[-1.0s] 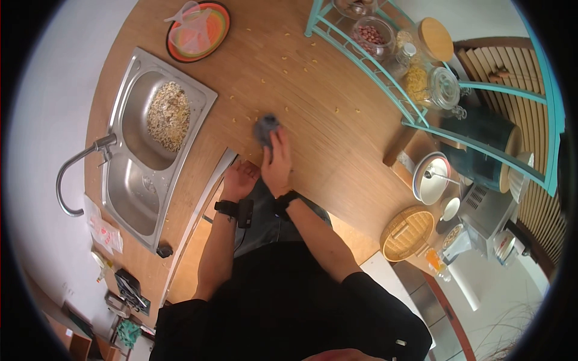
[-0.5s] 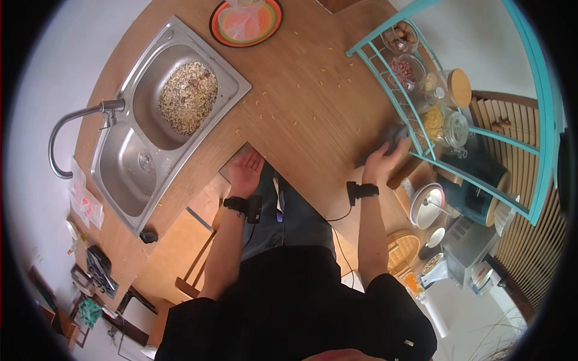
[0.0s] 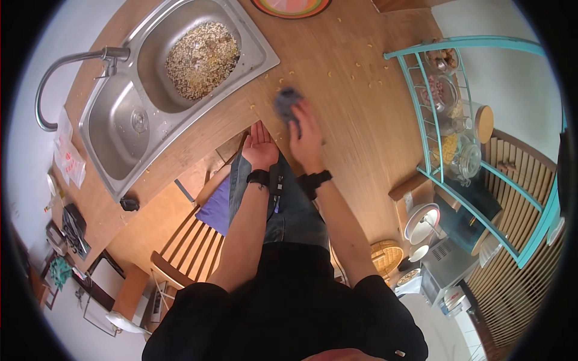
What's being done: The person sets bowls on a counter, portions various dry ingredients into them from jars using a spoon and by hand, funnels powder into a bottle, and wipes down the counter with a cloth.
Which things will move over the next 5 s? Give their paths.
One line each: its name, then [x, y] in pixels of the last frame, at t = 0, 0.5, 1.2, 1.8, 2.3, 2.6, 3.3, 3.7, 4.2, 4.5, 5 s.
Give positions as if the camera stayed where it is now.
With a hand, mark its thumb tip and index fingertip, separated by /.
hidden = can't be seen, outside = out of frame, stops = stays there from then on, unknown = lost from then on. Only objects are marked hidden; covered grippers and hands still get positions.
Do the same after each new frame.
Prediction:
grey cleaning cloth: [288, 105] [385, 75] [258, 103] [323, 40] [227, 137] [266, 77] [213, 116] [222, 152] [151, 185] [198, 174] [199, 134]
left hand: [247, 136]/[253, 123] [241, 136]/[251, 127] [242, 125]/[255, 116] [230, 138]/[244, 131] [230, 135]/[244, 128] [222, 143]/[234, 135] [164, 181]/[182, 175] [177, 162]/[195, 163] [219, 200]/[224, 201] [176, 199]/[173, 194] [158, 175]/[150, 168]
right hand: [294, 121]/[295, 106] [388, 89]/[395, 77] [275, 118]/[272, 102] [337, 55]/[330, 40] [249, 142]/[239, 137] [278, 91]/[274, 82] [232, 113]/[222, 111] [238, 144]/[228, 145] [162, 190]/[158, 189] [209, 174]/[202, 172] [211, 139]/[207, 135]

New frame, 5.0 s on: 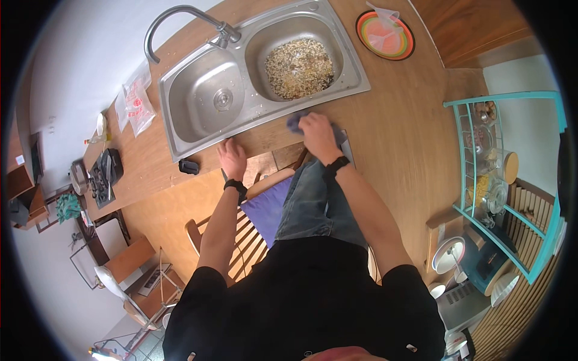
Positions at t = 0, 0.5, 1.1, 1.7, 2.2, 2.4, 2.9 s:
grey cleaning cloth: [298, 122] [339, 132] [383, 186] [406, 214] [431, 213] [430, 182] [440, 184]
left hand: [236, 148]/[231, 139] [294, 142]/[289, 130] [307, 127]/[304, 110] [323, 107]/[316, 98] [326, 109]/[318, 100] [323, 105]/[318, 98] [287, 143]/[296, 133]
right hand: [307, 129]/[304, 125] [351, 142]/[346, 135] [389, 196]/[389, 186] [406, 227]/[410, 217] [427, 224]/[436, 216] [419, 191]/[429, 186] [436, 199]/[443, 189]

